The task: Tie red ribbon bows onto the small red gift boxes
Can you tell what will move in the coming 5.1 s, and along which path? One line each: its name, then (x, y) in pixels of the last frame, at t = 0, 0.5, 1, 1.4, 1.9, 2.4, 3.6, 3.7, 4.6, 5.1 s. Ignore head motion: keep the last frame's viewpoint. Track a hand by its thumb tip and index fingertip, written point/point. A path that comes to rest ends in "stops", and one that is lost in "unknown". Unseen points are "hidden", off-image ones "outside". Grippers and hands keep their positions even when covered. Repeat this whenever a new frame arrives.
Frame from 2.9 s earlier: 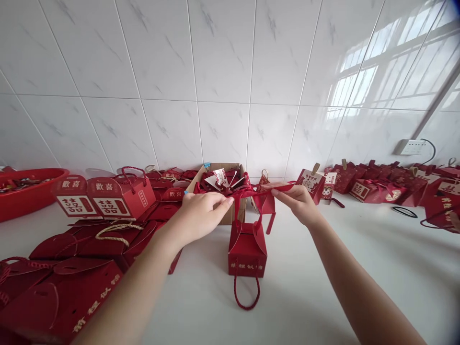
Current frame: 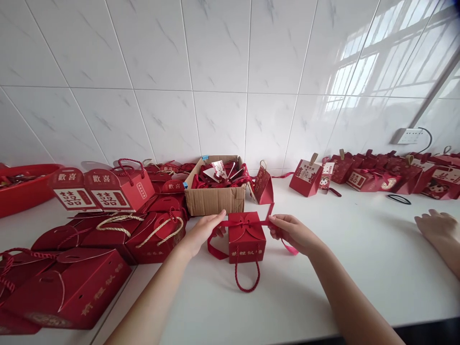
small red gift box with cord handle: (247, 239) (244, 239) (240, 235) (241, 228) (241, 228) (241, 228) (243, 242) (242, 242) (242, 238) (242, 242)
red satin ribbon: (248, 223) (251, 220) (247, 195) (249, 200) (253, 197) (256, 198) (231, 225) (229, 225) (247, 229) (241, 230)
left hand: (226, 212)/(224, 227) (201, 182)/(218, 198) (215, 158)/(222, 169) (227, 161)/(226, 175) (232, 160)/(233, 167) (230, 160)/(232, 171) (214, 226)/(212, 225) (213, 225)/(211, 225) (236, 231)/(224, 229) (225, 236)/(224, 233)
right hand: (271, 217)/(275, 230) (285, 202)/(267, 207) (274, 163)/(254, 170) (264, 174)/(258, 176) (273, 167)/(267, 163) (280, 166)/(274, 164) (243, 241)/(235, 233) (243, 240)/(235, 234) (257, 228)/(257, 216) (251, 253)/(243, 228)

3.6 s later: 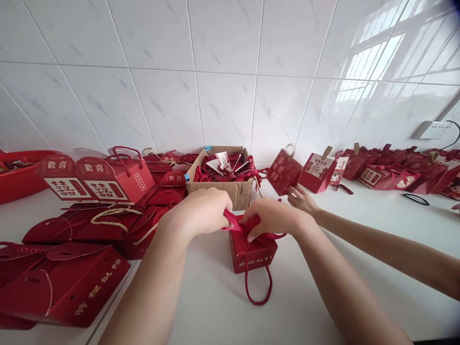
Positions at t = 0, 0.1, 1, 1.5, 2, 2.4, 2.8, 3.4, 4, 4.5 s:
red satin ribbon: (236, 224) (234, 225) (254, 230) (248, 230) (247, 231) (248, 232) (254, 233) (258, 234) (266, 229) (266, 224)
left hand: (217, 226)/(216, 225) (216, 224)/(214, 225) (242, 231)/(229, 229) (229, 237)/(229, 233) (225, 237)/(228, 234) (223, 236)/(226, 233) (224, 235)/(227, 230) (223, 232)/(225, 228) (243, 231)/(242, 222) (242, 195)/(251, 193)
right hand: (249, 242)/(241, 233) (249, 241)/(240, 234) (265, 228)/(264, 215) (258, 257)/(249, 227) (257, 256)/(250, 225) (264, 255)/(250, 220) (272, 256)/(277, 245) (279, 251)/(281, 244) (286, 235)/(273, 225) (294, 216)/(289, 217)

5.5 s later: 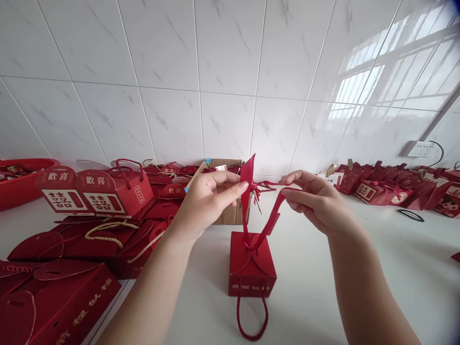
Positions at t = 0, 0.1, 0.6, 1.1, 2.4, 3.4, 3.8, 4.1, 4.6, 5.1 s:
red satin ribbon: (264, 228) (264, 228) (261, 225) (269, 225) (254, 249) (254, 250) (260, 246) (254, 240) (256, 243) (252, 244)
left hand: (249, 184)/(248, 190) (250, 184)/(249, 190) (253, 182)/(252, 185) (257, 183)/(252, 186) (243, 247)/(241, 251) (234, 248)/(229, 252) (236, 251)/(229, 252) (235, 252)/(231, 247) (258, 235)/(252, 239) (244, 246)/(239, 239)
right hand: (284, 192)/(287, 188) (288, 188)/(292, 187) (305, 184)/(296, 164) (298, 178)/(303, 171) (264, 253)/(272, 248) (269, 262)/(285, 258) (274, 247)/(264, 247) (263, 242)/(253, 235) (260, 244)/(258, 238) (258, 245)/(257, 252)

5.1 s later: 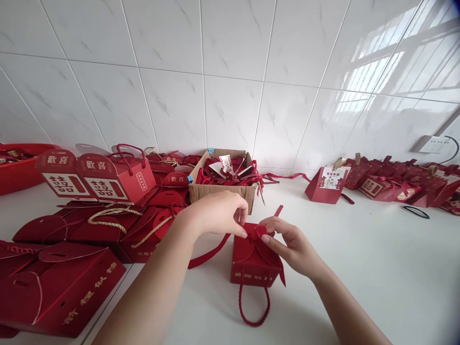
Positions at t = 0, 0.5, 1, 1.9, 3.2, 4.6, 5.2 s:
small red gift box with cord handle: (255, 257) (255, 257) (255, 257) (255, 257) (254, 263) (247, 272) (246, 274)
red satin ribbon: (257, 234) (259, 234) (254, 227) (257, 208) (250, 234) (250, 253) (250, 258)
left hand: (249, 235)/(243, 228) (238, 230)/(239, 232) (242, 226)/(243, 229) (242, 198)/(239, 198) (252, 236)/(249, 237) (243, 240)/(245, 243) (243, 239)/(249, 243)
right hand: (263, 235)/(261, 241) (265, 236)/(259, 245) (261, 227)/(259, 235) (260, 227)/(257, 247) (257, 235)/(251, 236) (258, 235)/(252, 225) (258, 239)/(245, 225)

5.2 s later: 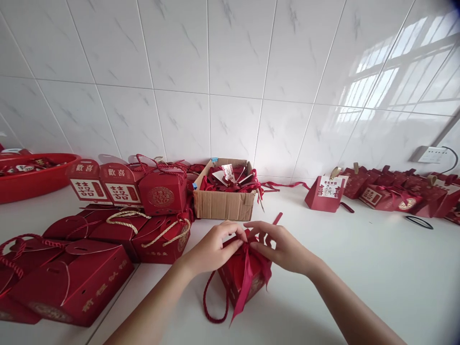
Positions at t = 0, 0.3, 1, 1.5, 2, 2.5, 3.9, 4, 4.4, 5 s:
red satin ribbon: (247, 257) (247, 258) (249, 268) (250, 268) (249, 268) (248, 265) (252, 259) stops
left hand: (242, 240)/(247, 244) (241, 239)/(246, 238) (241, 242)/(239, 248) (248, 249)/(246, 258) (247, 244)/(244, 254) (239, 237)/(238, 254) (252, 239)/(238, 249) (253, 241)/(238, 249) (254, 243)/(235, 248) (255, 249)/(233, 250)
right hand: (255, 240)/(244, 227) (260, 245)/(240, 250) (259, 251)/(237, 260) (258, 251)/(239, 265) (256, 252)/(239, 263) (257, 252)/(239, 264) (259, 245)/(254, 242) (259, 244)/(254, 246) (260, 239)/(258, 245) (263, 238)/(263, 245)

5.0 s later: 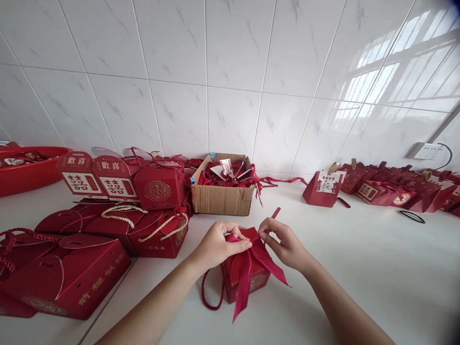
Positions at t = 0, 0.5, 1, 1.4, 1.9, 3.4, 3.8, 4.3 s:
small red gift box with cord handle: (247, 267) (247, 267) (247, 268) (246, 269) (248, 270) (252, 274) (254, 276) (252, 272)
left hand: (253, 243)/(231, 244) (253, 243)/(230, 244) (253, 245)/(231, 245) (253, 236)/(235, 244) (254, 242)/(231, 244) (254, 237)/(244, 249) (253, 239)/(243, 250) (252, 238)/(233, 241)
right hand: (261, 232)/(261, 239) (259, 232)/(258, 237) (263, 230)/(264, 236) (261, 232)/(259, 234) (262, 234)/(270, 240) (252, 251)/(253, 255) (252, 252)/(257, 257) (265, 230)/(264, 235)

